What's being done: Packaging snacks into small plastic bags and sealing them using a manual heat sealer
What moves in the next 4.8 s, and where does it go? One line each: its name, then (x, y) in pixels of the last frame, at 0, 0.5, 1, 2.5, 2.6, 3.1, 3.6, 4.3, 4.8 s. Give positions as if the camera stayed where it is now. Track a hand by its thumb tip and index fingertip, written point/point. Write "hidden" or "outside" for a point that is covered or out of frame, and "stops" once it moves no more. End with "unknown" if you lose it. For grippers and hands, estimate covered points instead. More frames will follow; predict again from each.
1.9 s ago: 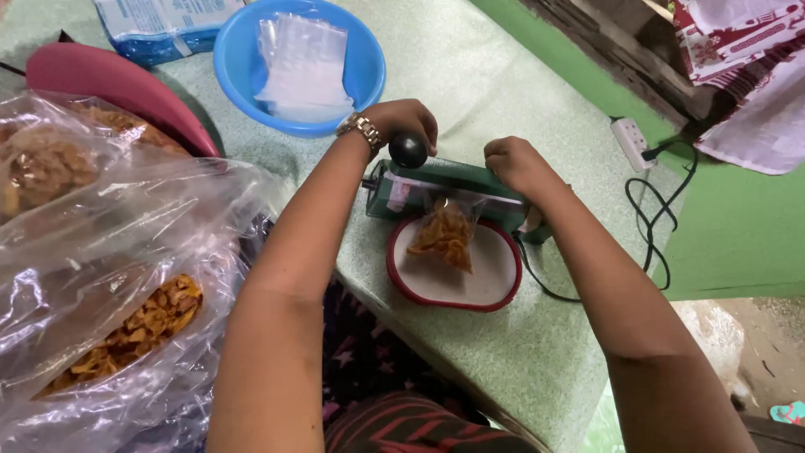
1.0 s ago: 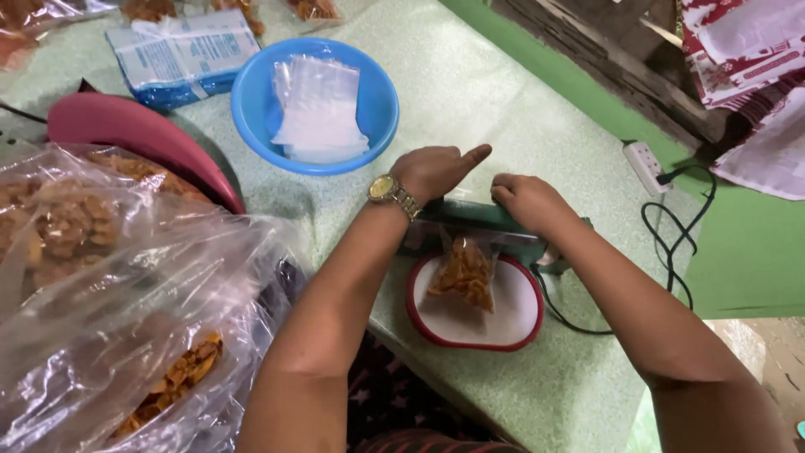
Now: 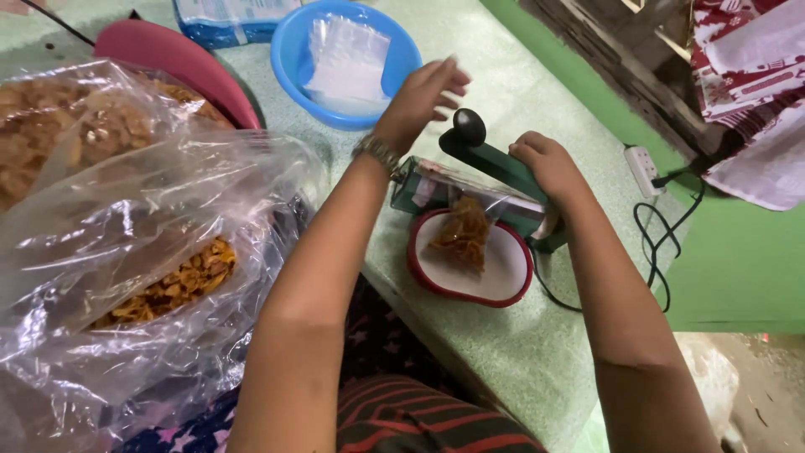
small clear snack bag: (463, 232) (470, 230) (418, 237) hidden hidden hidden hidden hidden hidden
small clear snack bag: hidden hidden hidden hidden hidden hidden (348, 78) (297, 356) (255, 396)
green heat sealer: (481, 182) (499, 195) stops
left hand: (450, 61)/(466, 85) (488, 230)/(461, 216) (431, 277)/(409, 222) (238, 348)/(244, 333) (243, 348)/(248, 334) (245, 347)/(249, 335) (259, 341)/(263, 331) (303, 395)/(255, 330) (250, 398)/(222, 376)
right hand: (511, 147)/(518, 161) (555, 199)/(546, 203) (434, 278)/(438, 221) (355, 94)/(359, 98) (345, 99)/(361, 91) (351, 65)/(353, 78) (359, 48)/(375, 80) (321, 374)/(325, 363) (237, 382)/(249, 375)

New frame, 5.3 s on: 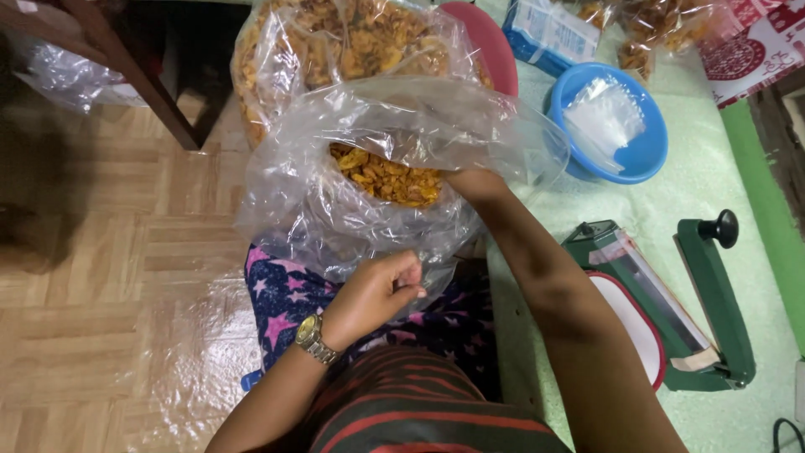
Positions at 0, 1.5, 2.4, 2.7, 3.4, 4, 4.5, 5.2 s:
small clear snack bag: (425, 287) (397, 320) (408, 212) (378, 135) hidden hidden (368, 138) (445, 172)
metal scoop: hidden (392, 174) (447, 168) (461, 161) (485, 175) (491, 152) (440, 107) hidden
large open plastic bag of chips: (384, 176) (384, 176) (384, 176) (398, 165) (398, 174) stops
left hand: (420, 294)/(417, 283) (420, 309)/(426, 293) (424, 212)/(426, 212) (382, 106)/(373, 88) (420, 178)/(407, 171) (426, 154)/(418, 138) (416, 113)/(409, 99) (424, 112)/(438, 119)
right hand: (429, 162)/(450, 182) (391, 187)/(399, 198) (475, 194)/(477, 180) (493, 187)/(499, 172) (524, 188)/(529, 171) (542, 172)/(547, 164) (443, 168)/(443, 154) (467, 133)/(477, 126)

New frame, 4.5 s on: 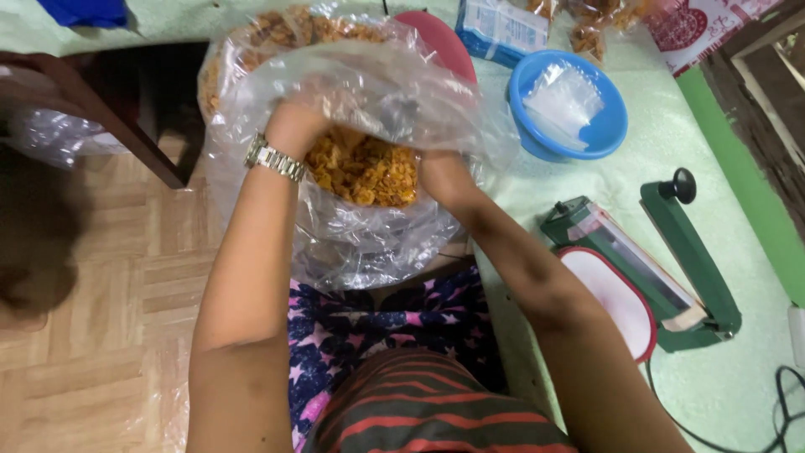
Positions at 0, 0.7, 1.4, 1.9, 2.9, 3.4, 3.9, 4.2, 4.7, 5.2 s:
small clear snack bag: (337, 151) (407, 171) (348, 293) (347, 260) (340, 263) (368, 206) (383, 194) (384, 194) (388, 187) (383, 192)
metal scoop: (402, 113) hidden hidden (375, 196) (382, 190) (387, 153) (398, 146) (396, 147) stops
left hand: (378, 121)/(371, 109) (376, 117)/(393, 122) (356, 323)/(355, 284) (374, 293)/(352, 250) (370, 291)/(346, 256) (392, 239)/(365, 207) (402, 226)/(375, 190) (402, 225)/(376, 190) (407, 223)/(379, 185) (399, 226)/(376, 189)
right hand: (414, 170)/(413, 157) (423, 132)/(431, 124) (342, 198)/(352, 203) (404, 213)/(388, 191) (370, 191)/(366, 174) (366, 128)/(369, 110) (398, 90)/(398, 89) (392, 104)/(394, 100) (420, 103)/(394, 90) (424, 127)/(396, 112)

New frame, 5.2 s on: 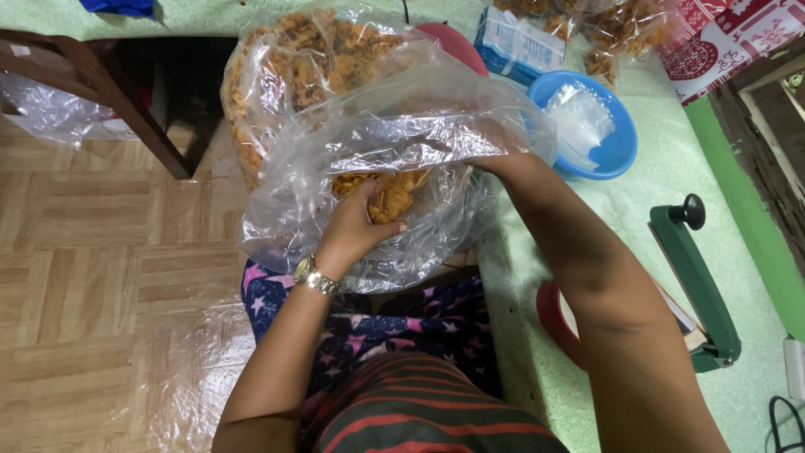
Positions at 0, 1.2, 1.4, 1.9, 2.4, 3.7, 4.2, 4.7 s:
small clear snack bag: (394, 195) (599, 281) (665, 325) (667, 304) (678, 310) (599, 263) (604, 300) (582, 300)
green heat sealer: (679, 284) (679, 284) (679, 284) (679, 284) (679, 284) (679, 284) (679, 284) (644, 263)
metal scoop: (409, 157) (403, 189) stops
left hand: (408, 230)/(387, 191) (585, 323)/(586, 258) (655, 368)/(664, 297) (672, 299)/(688, 277) (682, 306)/(710, 296) (563, 205)/(556, 207) (615, 243)/(612, 236) (619, 223)/(631, 228)
right hand: (441, 133)/(414, 117) (607, 284)/(625, 266) (693, 362)/(705, 327) (710, 316)/(710, 299) (699, 321)/(711, 317) (631, 207)/(625, 207) (685, 271)/(665, 264) (653, 272)/(637, 268)

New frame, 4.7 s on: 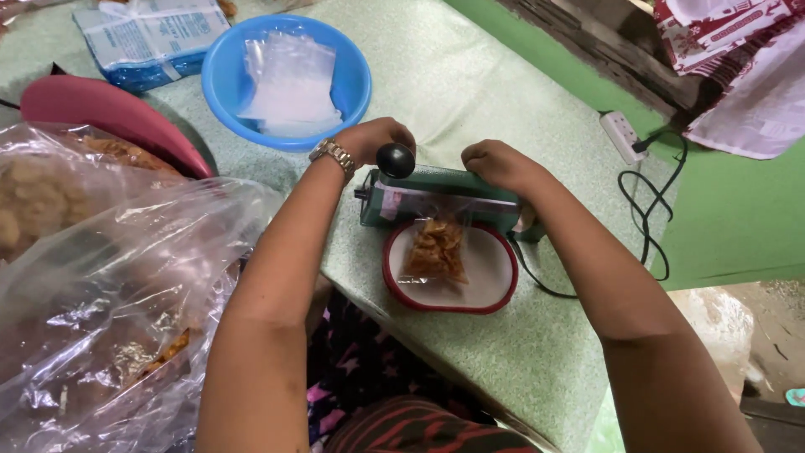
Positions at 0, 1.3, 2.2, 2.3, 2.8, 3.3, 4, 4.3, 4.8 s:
small clear snack bag: (435, 245) (436, 243) (434, 243) (434, 242) (429, 236) (423, 226) (352, 235) (326, 257) outside
green heat sealer: (443, 195) (443, 186) (414, 182) (419, 185) (437, 205) (458, 218) (341, 383) stops
left hand: (404, 159)/(419, 153) (455, 102)/(434, 127) (446, 102)/(439, 131) (448, 103)/(439, 130) (420, 72)/(425, 76) (430, 189)/(418, 163) (301, 218)/(296, 216) (257, 289)/(211, 249) (233, 452)/(239, 416)
right hand: (472, 167)/(460, 171) (457, 159)/(452, 156) (450, 160)/(449, 159) (449, 160)/(449, 158) (455, 156)/(459, 167) (473, 134)/(469, 145) (418, 214)/(411, 203) (342, 266)/(324, 216) outside

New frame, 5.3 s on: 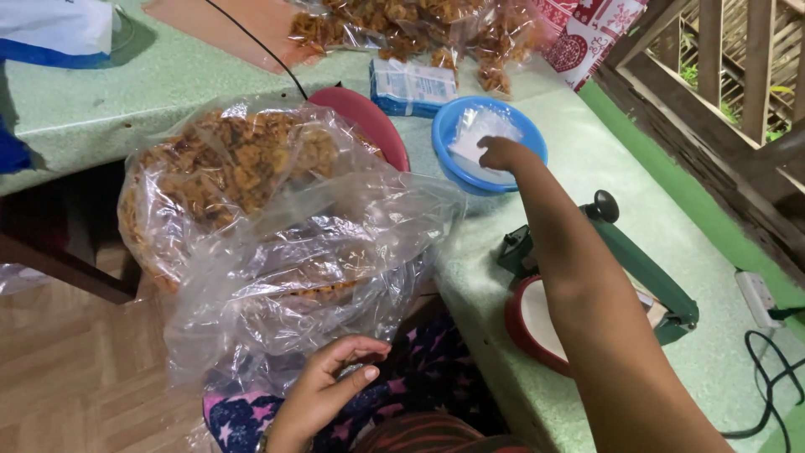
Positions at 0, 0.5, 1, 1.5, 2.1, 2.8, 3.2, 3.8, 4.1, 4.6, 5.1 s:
small empty clear bag: hidden (482, 149) (473, 203) (406, 361) (349, 358) hidden hidden hidden hidden (75, 260) (53, 249)
metal scoop: (336, 272) (336, 272) (336, 272) (336, 272) (326, 279) (304, 273) (318, 271) (305, 277) stops
large open plastic bag of chips: (308, 279) (308, 279) (308, 279) (308, 279) (308, 279) (325, 253) (313, 244) (322, 240) (317, 238) (310, 246) (300, 219)
left hand: (377, 369)/(387, 349) (387, 372)/(397, 355) (420, 350)/(418, 321) (380, 353)/(376, 338) (341, 373)/(343, 353) (192, 264)/(199, 231) (217, 193)/(219, 183) (230, 222)/(213, 226) (230, 233)/(225, 232) (133, 233)/(134, 227) (93, 183)/(124, 169)
right hand: (486, 163)/(479, 145) (492, 152)/(485, 159) (512, 199)/(512, 200) (394, 343)/(396, 317) (328, 265)/(357, 249) (334, 243)/(303, 258) (359, 274)/(348, 253) (345, 184)/(353, 141) (359, 172)/(358, 156) (323, 133)/(335, 131) (319, 237)/(308, 234)

